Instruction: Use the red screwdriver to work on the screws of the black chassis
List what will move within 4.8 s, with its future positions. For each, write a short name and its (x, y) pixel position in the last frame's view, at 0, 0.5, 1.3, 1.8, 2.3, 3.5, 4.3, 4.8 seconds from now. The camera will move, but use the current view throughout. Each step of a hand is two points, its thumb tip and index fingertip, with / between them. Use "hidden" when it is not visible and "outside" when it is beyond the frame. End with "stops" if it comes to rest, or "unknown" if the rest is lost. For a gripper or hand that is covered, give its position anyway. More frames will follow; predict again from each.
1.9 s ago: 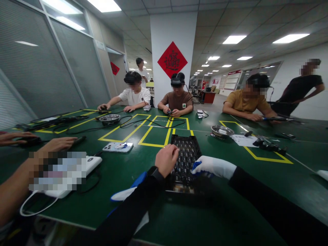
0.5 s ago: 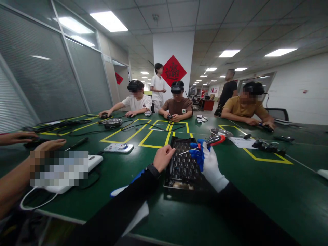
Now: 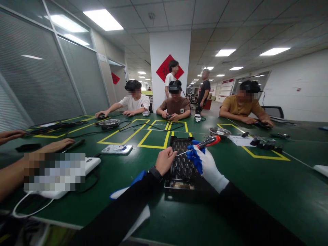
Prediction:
red-handled screwdriver: (199, 146) (200, 146) (203, 146) (203, 146) (203, 147) (190, 150) (200, 152) (198, 152)
left hand: (176, 152)/(169, 158) (182, 155)/(181, 156) (187, 161)/(184, 162) (186, 161)/(184, 161) (186, 161)/(183, 162) (190, 176)/(176, 172) (202, 177)/(192, 173) (202, 180)/(191, 178)
right hand: (196, 147)/(196, 142) (199, 145)/(196, 141) (203, 145)/(199, 145) (202, 145)/(199, 146) (202, 145)/(198, 146) (193, 148)/(189, 146) (205, 146)/(199, 146) (201, 148)/(195, 148)

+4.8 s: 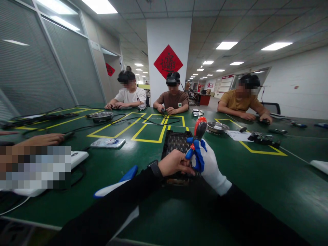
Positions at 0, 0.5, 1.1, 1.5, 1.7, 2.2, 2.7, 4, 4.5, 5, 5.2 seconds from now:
left hand: (197, 176)/(185, 173) (196, 176)/(190, 170) (194, 171)/(184, 166) (188, 164)/(184, 175) (194, 176)/(183, 178) (195, 177)/(180, 177) (195, 168)/(185, 168) (195, 170)/(190, 171) stops

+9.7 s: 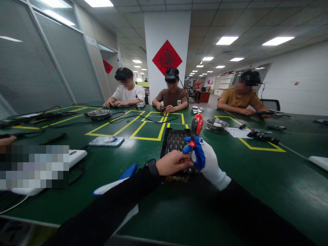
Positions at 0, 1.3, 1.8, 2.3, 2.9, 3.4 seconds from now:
left hand: (193, 165)/(188, 168) (193, 164)/(190, 167) (193, 164)/(189, 168) (193, 164)/(188, 168) (192, 163)/(188, 168) (194, 158)/(189, 164)
right hand: (193, 142)/(190, 144) (194, 141)/(192, 141) (197, 139)/(193, 141) (199, 138)/(192, 141) (197, 139)/(192, 142) (197, 134)/(195, 139)

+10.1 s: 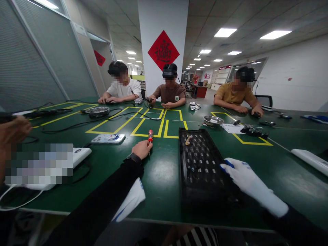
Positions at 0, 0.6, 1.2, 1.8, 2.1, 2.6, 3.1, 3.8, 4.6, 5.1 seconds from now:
red-handled screwdriver: (150, 140) (149, 139) (150, 140) (191, 132) (200, 144) (194, 152) (199, 149) (196, 145) (204, 140) (202, 143)
left hand: (153, 143)/(149, 148) (152, 141)/(149, 145) (152, 141)/(149, 146) (183, 142)/(178, 146) (180, 173)/(177, 169) (178, 177)/(177, 173) (177, 178)/(176, 173) (176, 155)/(176, 150) (164, 139)/(160, 139) (164, 139)/(163, 146)

